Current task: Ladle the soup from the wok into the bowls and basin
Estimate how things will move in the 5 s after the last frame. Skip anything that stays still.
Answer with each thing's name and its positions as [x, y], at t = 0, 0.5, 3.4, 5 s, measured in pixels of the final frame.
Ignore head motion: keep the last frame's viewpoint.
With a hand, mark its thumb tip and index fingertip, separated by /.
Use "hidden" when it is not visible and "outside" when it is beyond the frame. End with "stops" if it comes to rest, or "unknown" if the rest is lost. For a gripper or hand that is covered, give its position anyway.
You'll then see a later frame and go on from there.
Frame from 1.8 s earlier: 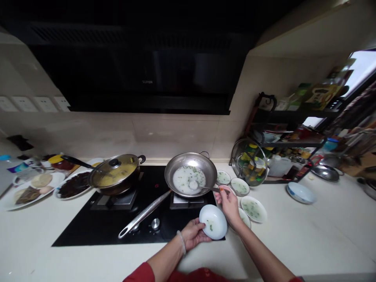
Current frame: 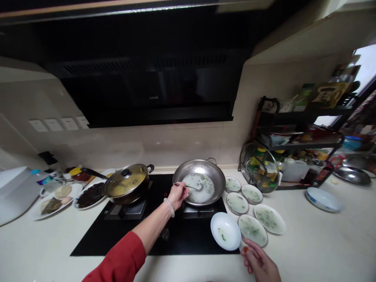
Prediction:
metal ladle: [190, 187] [183, 181] [185, 188] [187, 194]
left hand: [186, 183]/[185, 184] [181, 179]/[183, 178] [182, 189]/[186, 189] [176, 194]/[178, 192]
right hand: [245, 247]/[242, 240] [246, 253]/[242, 248] [277, 266]/[270, 259] [269, 257]/[264, 253]

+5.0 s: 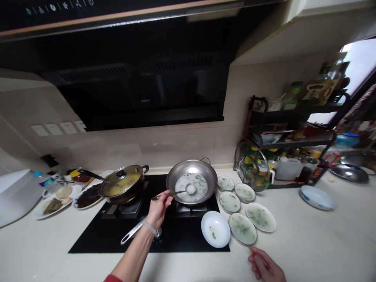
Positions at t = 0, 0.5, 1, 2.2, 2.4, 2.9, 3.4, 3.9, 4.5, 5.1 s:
metal ladle: [177, 193] [176, 197] [175, 197] [199, 230] [199, 231] [200, 230] [177, 199] [178, 193] stops
left hand: [167, 193]/[169, 191] [165, 198]/[168, 194] [163, 199]/[166, 195] [187, 225]/[190, 225] [193, 232]/[196, 229] [192, 237]/[198, 231] [168, 206]/[169, 200] [175, 194]/[176, 191] [171, 194]/[173, 193] [170, 195]/[171, 192]

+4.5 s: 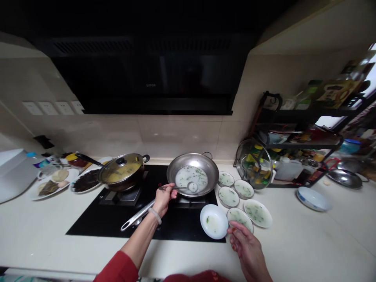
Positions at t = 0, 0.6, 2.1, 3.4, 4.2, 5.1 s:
small white bowl: [214, 222] [214, 222] [219, 194] [221, 208] stops
metal ladle: [181, 188] [179, 188] [180, 185] [187, 181] [204, 206] [190, 190]
left hand: [173, 185]/[175, 184] [171, 186]/[173, 184] [173, 183]/[174, 181] [176, 179]/[179, 177] [197, 211]/[201, 205] [177, 193]/[178, 188]
right hand: [233, 227]/[231, 222] [226, 239]/[228, 239] [226, 201]/[228, 200] [228, 216]/[230, 214] stops

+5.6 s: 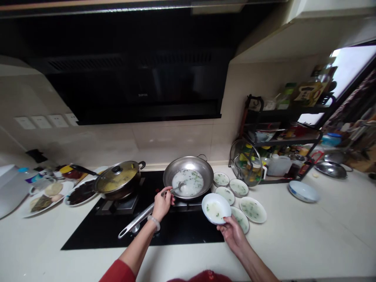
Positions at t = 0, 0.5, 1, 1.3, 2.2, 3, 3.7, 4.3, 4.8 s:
metal ladle: [175, 189] [177, 190] [174, 191] [173, 191] [173, 191] [193, 206] [194, 208] [170, 187] [177, 191]
left hand: [172, 191]/[173, 188] [167, 190]/[169, 187] [164, 191]/[167, 188] [163, 192]/[165, 188] [163, 192]/[165, 188] [182, 203]/[186, 201] [183, 211]/[189, 207] [167, 189]/[168, 186] [169, 191]/[171, 188]

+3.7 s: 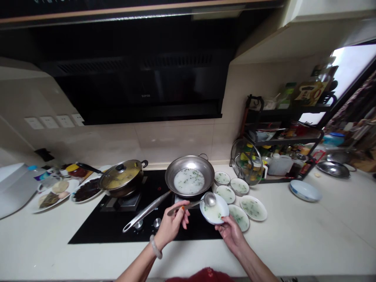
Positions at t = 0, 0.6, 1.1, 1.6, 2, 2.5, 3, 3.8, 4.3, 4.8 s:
metal ladle: [195, 204] [172, 185] [179, 189] [175, 186] [175, 186] [178, 186] [197, 204] [189, 195] [171, 186] [177, 190]
left hand: [184, 206]/[190, 203] [169, 187]/[170, 183] [171, 188]/[172, 186] [167, 186]/[168, 183] [166, 187]/[167, 184] [168, 188]/[170, 184] [186, 202]/[190, 202] [176, 196]/[180, 192] [169, 188]/[169, 185] [168, 188]/[170, 187]

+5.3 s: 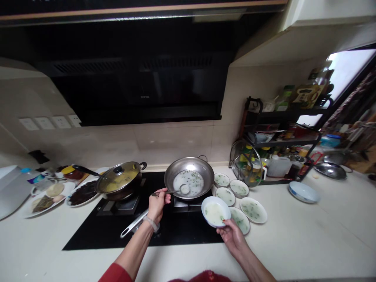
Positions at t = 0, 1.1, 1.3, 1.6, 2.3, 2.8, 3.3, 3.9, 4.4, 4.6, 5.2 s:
metal ladle: [174, 192] [172, 192] [172, 191] [171, 190] [175, 191] [195, 210] [199, 215] [176, 188] [175, 189] [176, 190] [172, 191]
left hand: [166, 191]/[167, 189] [162, 192]/[164, 189] [161, 191]/[163, 188] [161, 191]/[163, 188] [163, 192]/[166, 189] [184, 207]/[188, 206] [191, 223]/[198, 216] [169, 191]/[170, 187] [171, 189]/[171, 187] [169, 189]/[170, 187] [163, 190]/[164, 188]

